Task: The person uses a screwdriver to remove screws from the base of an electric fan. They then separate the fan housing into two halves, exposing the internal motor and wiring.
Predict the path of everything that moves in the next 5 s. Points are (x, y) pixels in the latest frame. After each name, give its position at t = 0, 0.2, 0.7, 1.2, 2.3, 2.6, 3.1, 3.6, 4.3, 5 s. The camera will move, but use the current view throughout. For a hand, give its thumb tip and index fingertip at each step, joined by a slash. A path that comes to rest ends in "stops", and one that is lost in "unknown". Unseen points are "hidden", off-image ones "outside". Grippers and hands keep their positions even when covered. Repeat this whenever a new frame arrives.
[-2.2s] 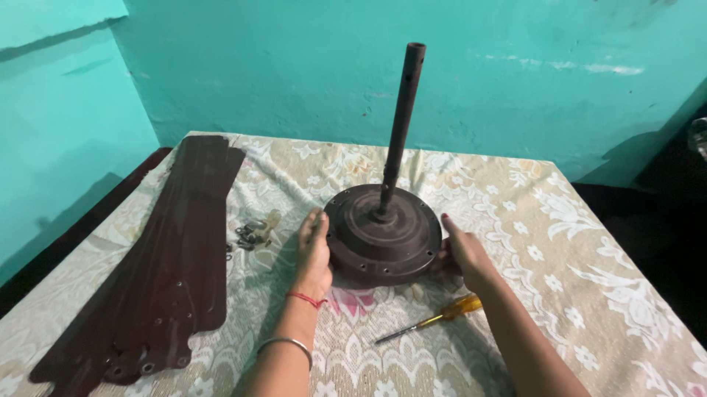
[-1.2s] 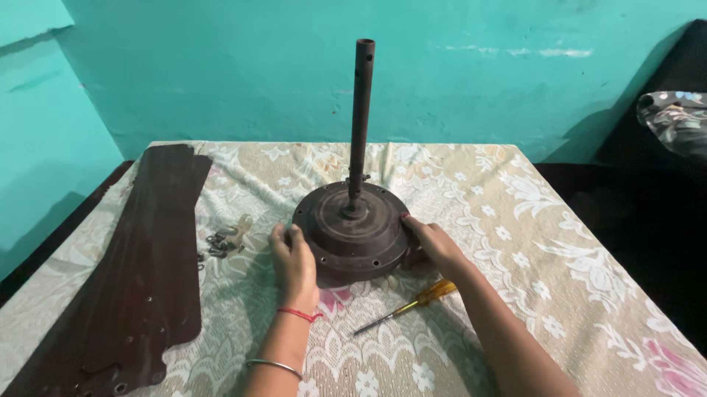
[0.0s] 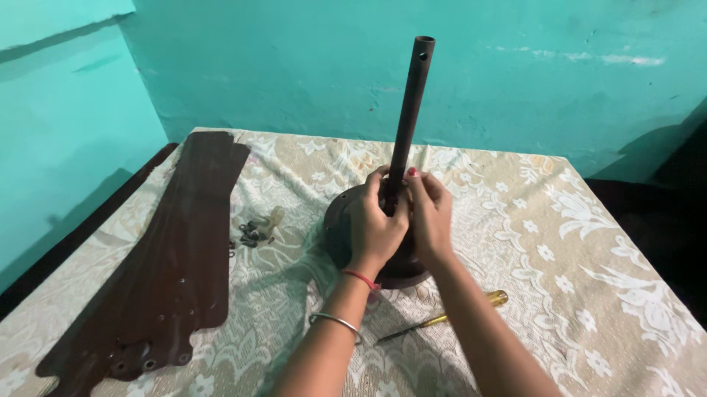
left hand: (405, 192)/(396, 176) (399, 189)/(387, 171) (395, 198)/(385, 179) (395, 203)/(383, 179) (399, 209)/(385, 178) (403, 211)/(385, 176) (405, 214)/(384, 177) (407, 213)/(384, 177) (402, 209)/(386, 181) (395, 211)/(387, 183)

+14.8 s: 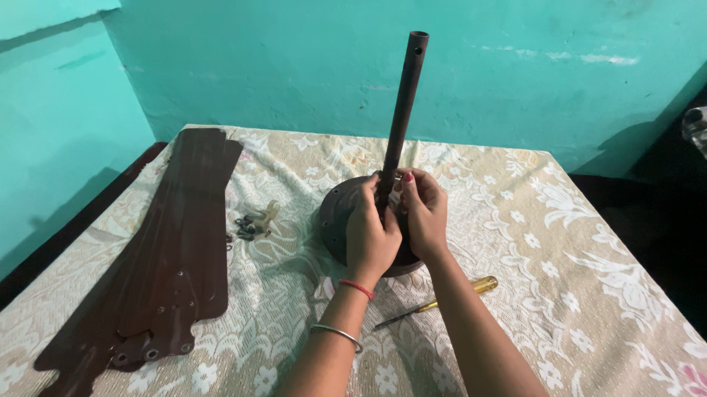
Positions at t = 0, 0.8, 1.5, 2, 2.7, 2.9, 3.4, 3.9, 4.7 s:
metal bolt: (392, 176) (392, 177) (391, 176) (391, 177) (391, 177) (392, 177) (393, 177) (391, 178) (352, 174)
left hand: (388, 207)/(378, 176) (390, 206)/(378, 176) (389, 206)/(377, 175) (389, 208)/(378, 176) (391, 206)/(378, 177) (389, 204)/(378, 177) (378, 194)/(376, 175) (376, 181)/(378, 176) (338, 177)/(342, 173)
right hand: (407, 177)/(398, 173) (408, 175)/(398, 172) (408, 177)/(398, 170) (409, 175)/(397, 172) (412, 176)/(399, 170) (410, 174)/(396, 173) (408, 180)/(405, 177) (411, 190)/(407, 181) (408, 191)/(407, 191)

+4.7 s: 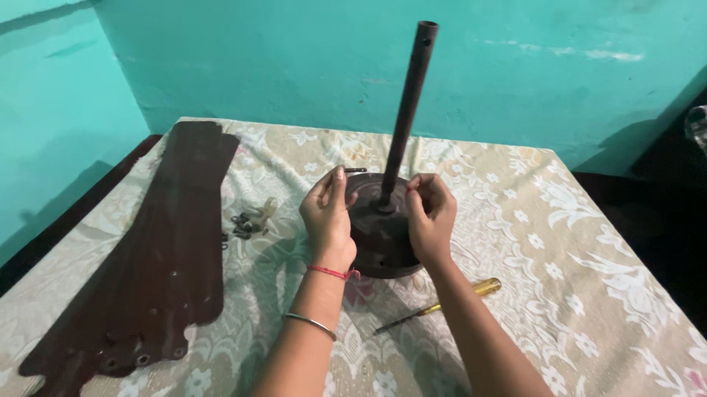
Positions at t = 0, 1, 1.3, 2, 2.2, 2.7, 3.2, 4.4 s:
yellow-handled screwdriver: (435, 307) (435, 307) (435, 307) (435, 307) (435, 307) (433, 304) (469, 264) (413, 161)
metal bolt: (353, 170) (210, 206) hidden hidden hidden hidden hidden hidden
small metal nut: (410, 187) (235, 189) hidden hidden hidden hidden hidden hidden
left hand: (339, 173)/(343, 169) (212, 204)/(211, 198) (214, 211)/(214, 199) (292, 199)/(296, 191) (321, 205)/(318, 192) (320, 207)/(322, 193) (321, 208)/(314, 199) (312, 204)/(315, 195)
right hand: (412, 188)/(410, 188) (240, 191)/(233, 183) (227, 200)/(220, 193) (327, 217)/(319, 203) (412, 228)/(416, 216) (456, 313)/(466, 289) (487, 270)/(498, 264) (409, 180)/(404, 181)

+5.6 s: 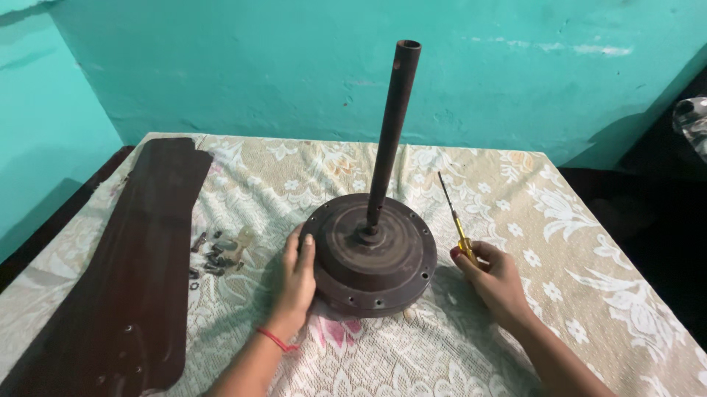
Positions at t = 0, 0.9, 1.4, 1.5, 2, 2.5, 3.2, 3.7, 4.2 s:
brown fan motor housing with downrod: (368, 246) (374, 256) (381, 267) (381, 266) (383, 267) (383, 266) (382, 267) (385, 267) (378, 265)
yellow-handled screwdriver: (460, 229) (487, 288) (493, 315) (494, 312) (493, 310) (487, 311) (485, 308) (482, 319) (472, 318)
left hand: (309, 237)/(312, 222) (380, 297)/(347, 240) (391, 319)/(354, 241) (390, 318)/(354, 241) (392, 317)/(354, 241) (392, 318)/(361, 239) (406, 316)/(362, 243) (396, 269)/(350, 212) (388, 180)/(377, 197)
right hand: (458, 258)/(455, 255) (500, 310)/(493, 290) (500, 328)/(487, 306) (500, 326)/(488, 305) (501, 326)/(489, 303) (496, 327)/(474, 298) (490, 320)/(473, 297) (486, 327)/(468, 306) (476, 327)/(458, 310)

